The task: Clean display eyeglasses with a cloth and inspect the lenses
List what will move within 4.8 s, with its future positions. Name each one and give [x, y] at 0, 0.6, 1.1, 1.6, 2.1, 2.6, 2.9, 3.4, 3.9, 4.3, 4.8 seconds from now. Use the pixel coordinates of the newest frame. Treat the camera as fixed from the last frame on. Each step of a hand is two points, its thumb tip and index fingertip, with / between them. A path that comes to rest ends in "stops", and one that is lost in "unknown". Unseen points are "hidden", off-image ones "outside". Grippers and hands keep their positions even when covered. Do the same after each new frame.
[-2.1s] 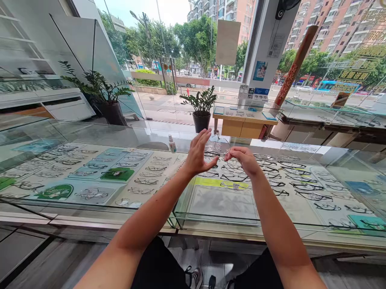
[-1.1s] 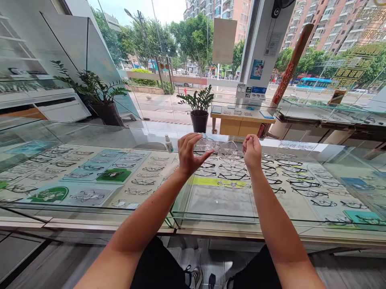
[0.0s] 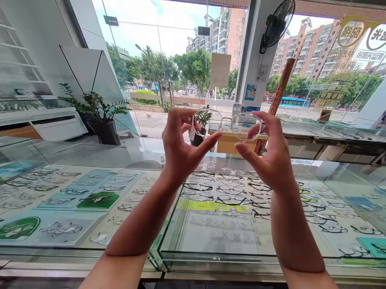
left hand: [223, 135]/[200, 111] [218, 139]/[208, 120] [216, 143]/[207, 118] [216, 142]/[206, 120] [220, 143]/[208, 122] [224, 145]/[210, 124] [223, 145]/[211, 123] [223, 145]/[209, 123] [222, 143]/[209, 121] stops
right hand: [235, 145]/[250, 113] [243, 141]/[251, 118] [244, 141]/[248, 119] [244, 141]/[246, 122] [242, 142]/[244, 122] [244, 142]/[245, 122] [244, 142]/[245, 121] [244, 142]/[245, 120] [244, 142]/[247, 121] stops

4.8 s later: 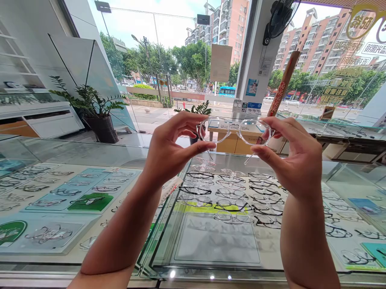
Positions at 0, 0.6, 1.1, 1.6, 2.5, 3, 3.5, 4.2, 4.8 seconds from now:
clear-framed eyeglasses: [234, 129] [234, 130] [234, 130] [234, 132] [234, 132] [233, 122] [228, 123] [232, 126] [226, 126]
left hand: [220, 148]/[209, 122] [220, 148]/[209, 122] [220, 148]/[209, 122] [223, 150]/[208, 124] [224, 151]/[209, 123] [223, 141]/[207, 107] [223, 140]/[198, 107] [224, 142]/[199, 111] [223, 140]/[196, 107]
right hand: [250, 145]/[256, 123] [250, 144]/[255, 123] [249, 145]/[256, 123] [250, 148]/[251, 123] [250, 149]/[252, 122] [247, 144]/[259, 109] [244, 143]/[256, 108] [274, 126]/[262, 119] [272, 128]/[264, 128]

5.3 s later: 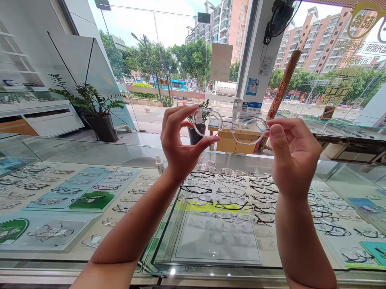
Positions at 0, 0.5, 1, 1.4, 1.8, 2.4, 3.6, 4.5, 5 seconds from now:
clear-framed eyeglasses: [227, 126] [232, 127] [228, 126] [229, 127] [232, 126] [236, 137] [231, 126] [219, 173] [205, 212]
left hand: [220, 141]/[196, 106] [224, 147]/[198, 111] [221, 145]/[193, 109] [222, 141]/[199, 106] [226, 141]/[205, 104] [232, 150]/[230, 122] [233, 144]/[228, 147] [211, 168]/[209, 170] [193, 205]/[193, 206]
right hand: [271, 127]/[265, 129] [270, 124]/[259, 121] [271, 125]/[262, 125] [273, 127]/[259, 124] [270, 126]/[255, 116] [241, 140]/[238, 141] [238, 136]/[234, 138] [249, 145]/[254, 158] [246, 160]/[250, 169]

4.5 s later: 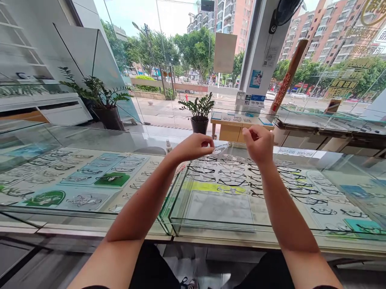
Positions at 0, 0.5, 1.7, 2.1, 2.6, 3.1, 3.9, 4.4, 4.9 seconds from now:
clear-framed eyeglasses: [220, 150] [208, 184] stops
dark thin-framed eyeglasses: hidden [208, 171] [208, 171] [208, 171] [213, 155] [216, 151] stops
left hand: [213, 150]/[211, 153] [198, 182]/[197, 184] [201, 178]/[202, 177] [199, 177]/[200, 178] [211, 157]/[207, 158] [216, 152]/[212, 155] [219, 155]/[216, 158] [220, 157]/[217, 157] [220, 158]/[218, 156]
right hand: [245, 130]/[249, 141] [244, 146]/[247, 154] [243, 148]/[245, 157] [243, 147]/[245, 157] [241, 148]/[244, 156] [219, 157]/[221, 159] [231, 148]/[223, 160] [220, 155]/[223, 161] [221, 154]/[223, 161]

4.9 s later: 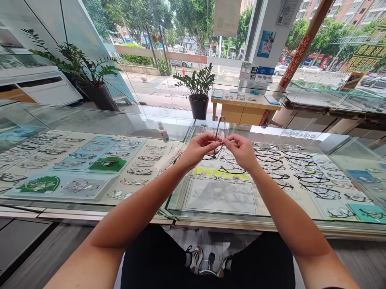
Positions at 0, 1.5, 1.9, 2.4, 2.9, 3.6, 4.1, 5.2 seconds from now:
dark thin-framed eyeglasses: [219, 138] [208, 130] [207, 129] [215, 132] [215, 133] [217, 134] [216, 132] [220, 133]
left hand: [221, 144]/[218, 141] [213, 134]/[208, 132] [213, 134]/[208, 133] [220, 140]/[215, 137] [220, 141]/[215, 137] [221, 142]/[216, 138] [219, 140]/[215, 136] [223, 145]/[219, 141]
right hand: [222, 139]/[224, 147] [229, 140]/[239, 141] [230, 140]/[230, 140] [226, 137]/[233, 151] [227, 143]/[226, 146] [226, 147]/[226, 150] [221, 149]/[214, 138] [239, 136]/[238, 125]

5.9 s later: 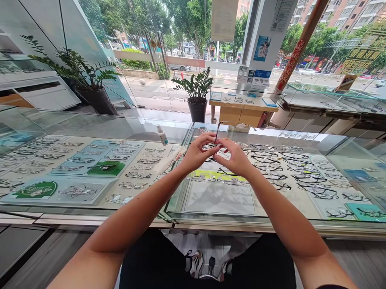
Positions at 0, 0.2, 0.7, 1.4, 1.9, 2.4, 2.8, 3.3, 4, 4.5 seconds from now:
dark thin-framed eyeglasses: [218, 137] [218, 137] [223, 139] [229, 138] [231, 137] [229, 140] [225, 143] [219, 147] [229, 139] [230, 137]
small white spray bottle: [162, 136] [162, 136] [162, 136] [161, 134] [160, 133] [189, 138] [197, 144] [202, 148] [202, 147] [162, 130]
left hand: [220, 149]/[217, 146] [220, 149]/[216, 146] [211, 139]/[207, 139] unknown
right hand: [213, 155]/[211, 145] [213, 155]/[211, 145] [217, 152]/[212, 143] [227, 140]/[220, 144] [229, 139]/[224, 144] [225, 140]/[219, 147] [221, 143]/[216, 153] [216, 148]/[211, 159] [226, 138]/[217, 147] [229, 137]/[221, 143]

